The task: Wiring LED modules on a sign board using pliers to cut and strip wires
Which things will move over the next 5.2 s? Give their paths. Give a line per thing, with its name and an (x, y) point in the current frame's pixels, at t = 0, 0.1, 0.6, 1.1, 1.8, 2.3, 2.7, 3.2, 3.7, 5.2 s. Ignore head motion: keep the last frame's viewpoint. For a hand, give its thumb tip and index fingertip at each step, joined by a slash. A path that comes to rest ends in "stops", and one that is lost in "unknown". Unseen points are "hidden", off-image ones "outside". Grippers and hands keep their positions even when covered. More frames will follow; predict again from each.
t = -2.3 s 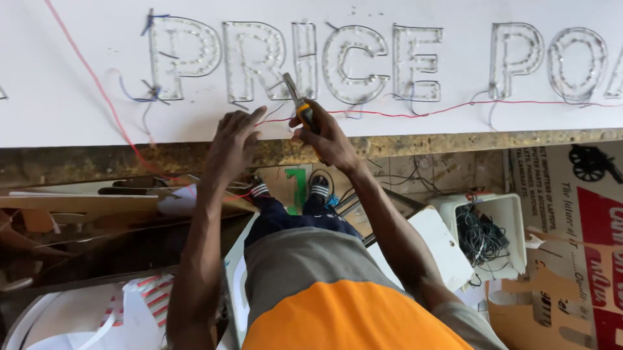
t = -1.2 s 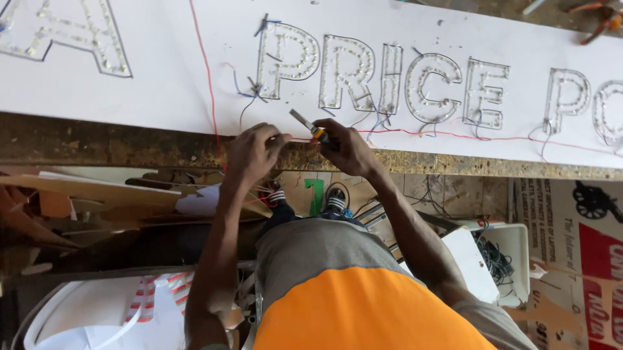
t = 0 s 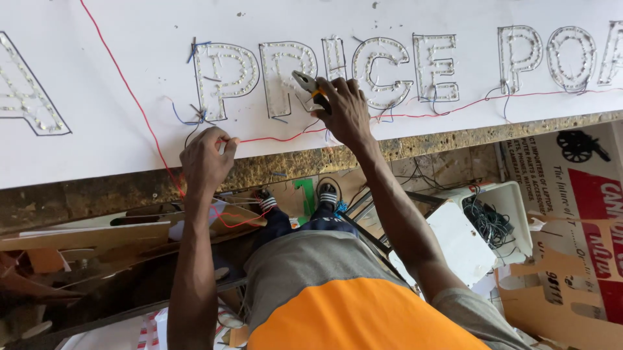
orange and black pliers: (317, 94) (328, 95) (329, 100) (329, 100) (331, 97) (328, 81) (262, 134) (213, 177) (191, 180) (197, 159)
long red wire: (239, 141) (240, 142) (239, 144) (238, 145) (184, 140) (180, 138) (178, 141) (161, 138) (155, 138) (177, 142)
left hand: (236, 138)/(228, 142) (238, 140)/(228, 143) (236, 143)/(225, 146) (234, 140)/(226, 147) (181, 140)/(179, 143) (176, 140)/(175, 143) (173, 141)/(177, 144) (160, 138)/(145, 136) (146, 135)/(154, 132) (122, 136)/(137, 127)
right hand: (315, 113)/(317, 81) (309, 118)/(308, 87) (286, 136)/(277, 140) (283, 133)/(274, 139) (308, 108)/(304, 96) (323, 96)/(329, 68) (250, 138)/(245, 123) (205, 187)/(196, 169) (181, 195)/(175, 178) (192, 179)/(179, 157)

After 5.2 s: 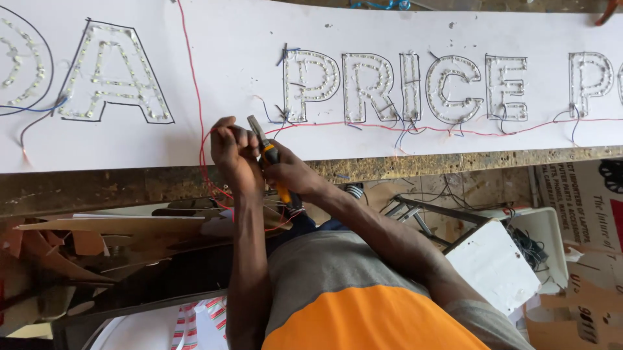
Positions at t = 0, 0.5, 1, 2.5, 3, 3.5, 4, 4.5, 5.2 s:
orange and black pliers: (270, 156) (278, 149) (286, 147) (352, 138) stops
long red wire: (259, 137) (265, 132) (276, 127) (270, 139) (278, 135) (290, 134) (310, 136) (310, 135) (298, 135)
left hand: (220, 127)/(231, 120) (232, 120)/(243, 118) (266, 145)/(271, 131) (272, 139)/(272, 140) (277, 141)/(275, 139) (290, 139)/(290, 140) (307, 141)/(308, 142) (306, 139)/(306, 141) (296, 142)/(295, 143)
right hand: (264, 174)/(254, 152) (268, 164)/(265, 144) (273, 163)/(264, 135) (281, 159)/(273, 157) (284, 137)/(280, 141) (301, 131)/(301, 138) (318, 133)/(317, 139) (320, 130)/(319, 132) (308, 131)/(308, 132)

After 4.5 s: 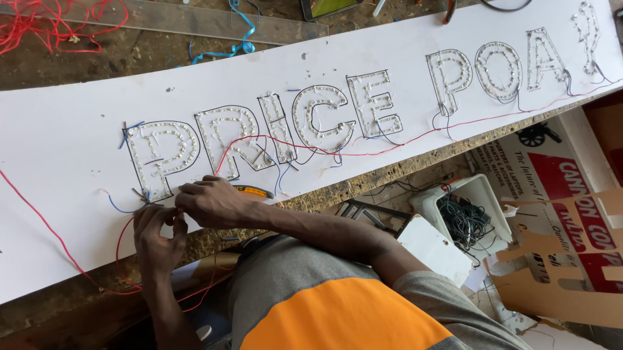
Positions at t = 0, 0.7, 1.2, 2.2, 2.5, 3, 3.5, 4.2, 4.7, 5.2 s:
long red wire: (176, 210) (164, 213) (164, 213) (154, 213) (152, 211) (153, 211) (160, 207) (164, 209) stops
left hand: (178, 212)/(179, 214) (168, 218)/(167, 219) (167, 218)/(166, 217) (148, 215)/(155, 217) (151, 212)/(161, 212) (154, 213)/(167, 213) (169, 210)/(171, 218) (162, 216)/(170, 218) (163, 213)/(169, 218) (163, 209)/(166, 216)
right hand: (181, 205)/(183, 207) (169, 210)/(171, 209) (165, 211)/(173, 207) (159, 219)/(156, 220) (157, 221)/(153, 217) (155, 222)/(154, 219) (170, 205)/(171, 206) (173, 202)/(171, 201) (174, 203)/(172, 199) (167, 211)/(159, 196)

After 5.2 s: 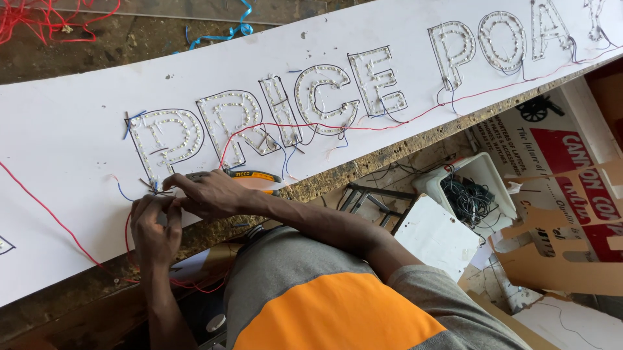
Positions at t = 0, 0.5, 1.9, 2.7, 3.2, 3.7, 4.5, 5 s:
right hand: (177, 200)/(168, 185) (179, 202)/(171, 193) (185, 203)/(179, 201) (182, 203)/(181, 202) (180, 198)/(186, 201) (183, 196)/(167, 196) (173, 193)/(155, 180) (175, 195)/(167, 192)

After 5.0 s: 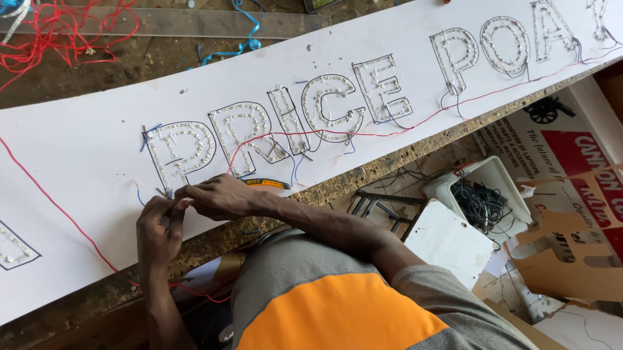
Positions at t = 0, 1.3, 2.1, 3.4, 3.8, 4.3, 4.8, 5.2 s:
left hand: (179, 200)/(185, 209) (178, 202)/(186, 202) (185, 197)/(190, 204) (174, 195)/(180, 199) (172, 194)/(180, 194) (174, 195)/(179, 193) (179, 194)/(186, 190) (184, 194)/(184, 186)
right hand: (188, 202)/(181, 199) (190, 201)/(190, 203) (188, 198)/(193, 190) (190, 198)/(180, 189) (179, 193)/(187, 197) (191, 189)/(180, 192) (190, 185)/(190, 186) (186, 184)/(186, 185)

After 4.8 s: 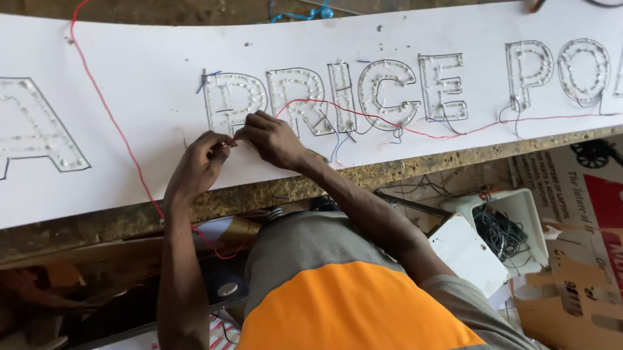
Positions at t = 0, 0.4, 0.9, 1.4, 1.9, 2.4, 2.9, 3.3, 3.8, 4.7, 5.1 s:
right hand: (241, 136)/(240, 138) (238, 134)/(237, 135) (235, 136)/(231, 136) (232, 134)/(229, 134) (233, 147)/(234, 145) (229, 144)/(239, 142) (230, 141)/(233, 135) (237, 139)/(233, 140) (226, 144)/(233, 151) (228, 146)/(236, 142) (226, 141)/(221, 125)

